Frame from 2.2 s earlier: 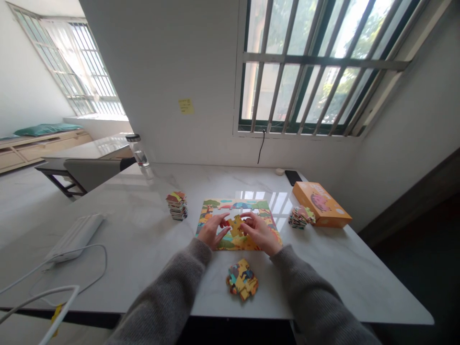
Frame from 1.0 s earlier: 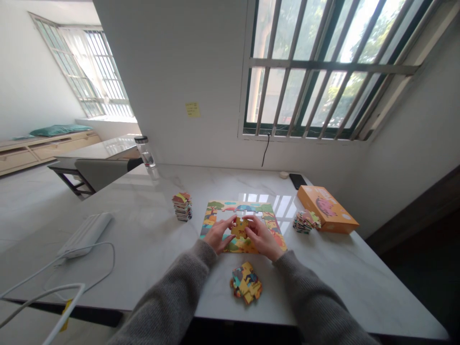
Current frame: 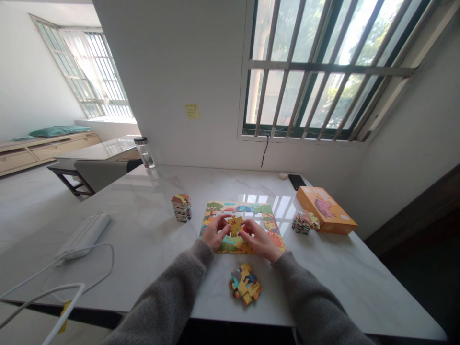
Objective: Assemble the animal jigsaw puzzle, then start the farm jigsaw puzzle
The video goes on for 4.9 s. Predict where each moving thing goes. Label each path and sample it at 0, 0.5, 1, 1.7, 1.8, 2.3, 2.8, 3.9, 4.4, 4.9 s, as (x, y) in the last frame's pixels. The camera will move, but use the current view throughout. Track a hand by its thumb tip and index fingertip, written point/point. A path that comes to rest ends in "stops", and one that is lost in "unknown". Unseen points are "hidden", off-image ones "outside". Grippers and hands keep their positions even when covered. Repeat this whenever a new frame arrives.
yellow jigsaw piece: (236, 226) (235, 230) (255, 229) (247, 229) stops
left hand: (232, 225)/(232, 218) (232, 227)/(233, 220) (233, 231)/(238, 230) (235, 236)/(241, 236) (236, 238)/(242, 237) (237, 243)/(245, 237) (240, 246)/(246, 237) (240, 252)/(246, 237) (240, 250)/(244, 240) (239, 246)/(243, 240)
right hand: (240, 232)/(240, 227) (245, 237)/(239, 224) (265, 233)/(258, 223) (255, 235)/(249, 231) (255, 235)/(249, 231) (256, 233)/(249, 232) (256, 233)/(249, 232) (257, 233)/(251, 234) (257, 234)/(251, 235) (249, 292)/(239, 274)

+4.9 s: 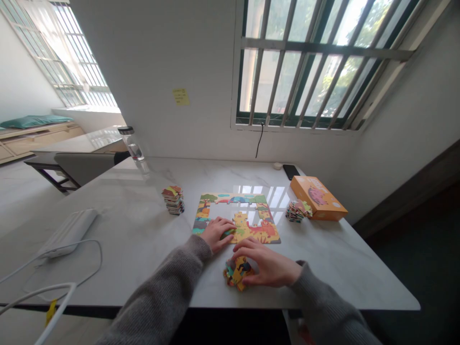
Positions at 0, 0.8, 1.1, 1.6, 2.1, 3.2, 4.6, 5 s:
yellow jigsaw piece with dark blue patch: (242, 267) (242, 264) (243, 263) (237, 229) (234, 217) (230, 217) (228, 219) (228, 220)
left hand: (233, 236)/(237, 231) (233, 232)/(235, 234) (234, 233)/(234, 237) (230, 224)/(225, 227) (231, 222)/(223, 224) (224, 228)/(227, 208) (221, 228)/(227, 223) (221, 229)/(226, 225)
right hand: (242, 281)/(232, 264) (249, 269)/(235, 258) (249, 270)/(237, 259) (246, 229)/(234, 223) (242, 212)/(237, 208) (247, 213)/(242, 206) (233, 226)/(229, 220) (235, 225)/(230, 222)

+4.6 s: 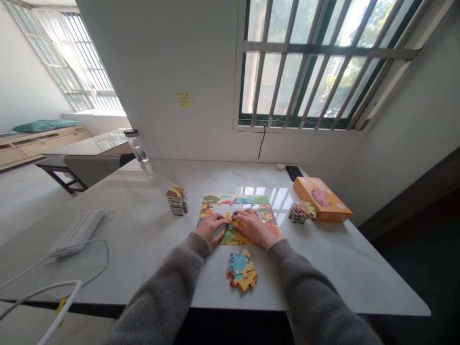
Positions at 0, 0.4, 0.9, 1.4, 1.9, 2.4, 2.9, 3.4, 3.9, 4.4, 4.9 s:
blue jigsaw piece: (240, 264) (240, 264) (240, 264) (238, 262) (243, 248) (238, 223) (237, 224) (239, 221) (238, 220) (244, 214) (238, 205)
left hand: (224, 228)/(230, 224) (224, 230)/(230, 226) (227, 234)/(234, 228) (227, 233)/(233, 228) (229, 226)/(233, 225) (236, 226)/(233, 221) (233, 224)/(233, 219) (232, 234)/(235, 211) (233, 232)/(233, 213) (232, 230)/(231, 209) (229, 230)/(231, 232)
right hand: (236, 226)/(232, 221) (238, 226)/(233, 222) (241, 229)/(234, 227) (239, 261)/(234, 245) (243, 240)/(246, 243) (247, 228)/(247, 217) (244, 237)/(240, 220) (245, 233)/(246, 213) (248, 232)/(245, 213) (251, 223)/(248, 210) (243, 213)/(238, 208)

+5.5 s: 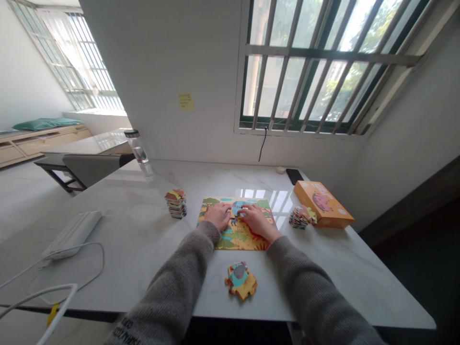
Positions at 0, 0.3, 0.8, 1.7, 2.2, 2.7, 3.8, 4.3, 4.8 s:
teal, grey and yellow jigsaw piece: (240, 276) (240, 276) (240, 276) (240, 276) (240, 276) (241, 276) (238, 212) (239, 217) (241, 218)
left hand: (229, 213)/(231, 211) (230, 213)/(233, 210) (233, 221)/(239, 217) (238, 225)/(243, 218) (237, 225)/(241, 221) (236, 226)/(241, 221) (236, 220)/(236, 214) (237, 219)/(231, 222) (237, 218)/(233, 221)
right hand: (243, 217)/(237, 213) (242, 218)/(237, 213) (250, 218)/(245, 213) (248, 219)/(243, 215) (243, 256)/(238, 247) (244, 300)/(237, 271) (246, 215)/(244, 205) (243, 221)/(246, 225) (241, 222)/(241, 224)

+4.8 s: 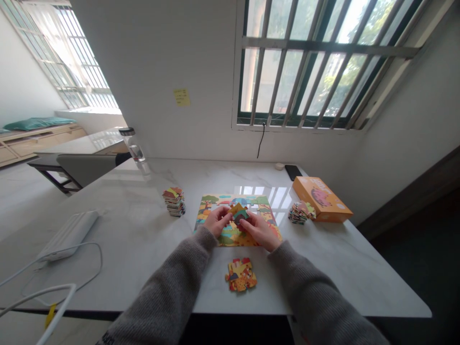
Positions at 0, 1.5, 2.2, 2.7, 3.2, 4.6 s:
teal, grey and yellow jigsaw piece: (239, 215) (237, 214) (220, 223) stops
left hand: (236, 214)/(232, 217) (216, 214)/(221, 206) (198, 224)/(205, 225) (208, 226)/(211, 221) (211, 227)/(214, 220) (215, 228)/(218, 226)
right hand: (239, 218)/(240, 221) (246, 221)/(242, 210) (228, 228)/(222, 221) (223, 227)/(216, 223) (231, 221)/(222, 223) (233, 264)/(228, 258)

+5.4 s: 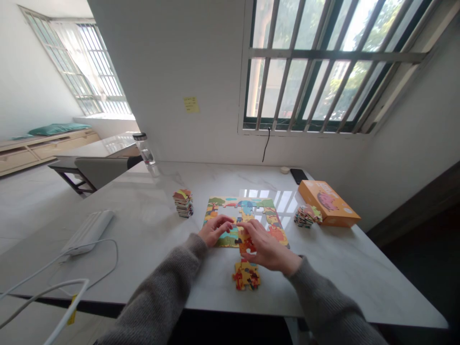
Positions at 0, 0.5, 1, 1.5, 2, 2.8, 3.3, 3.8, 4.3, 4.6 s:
orange and red patterned jigsaw piece: (247, 248) (236, 225) (236, 224) (235, 224) (235, 225) (241, 232) (238, 230) (227, 223) (222, 216) (221, 216)
left hand: (230, 225)/(232, 224) (231, 224)/(229, 222) (233, 235)/(232, 212) (233, 234)/(230, 214) (231, 235)/(230, 216) (217, 226)/(220, 221) (217, 226)/(220, 223) (225, 221)/(224, 213) (209, 215)/(214, 209) (209, 220)/(215, 216)
right hand: (244, 254)/(234, 227) (243, 225)/(240, 210) (242, 221)/(240, 215) (237, 233)/(236, 213) (239, 235)/(236, 216) (244, 234)/(234, 229) (242, 236)/(236, 228) (231, 220)/(225, 214) (232, 226)/(227, 217) (231, 221)/(226, 214)

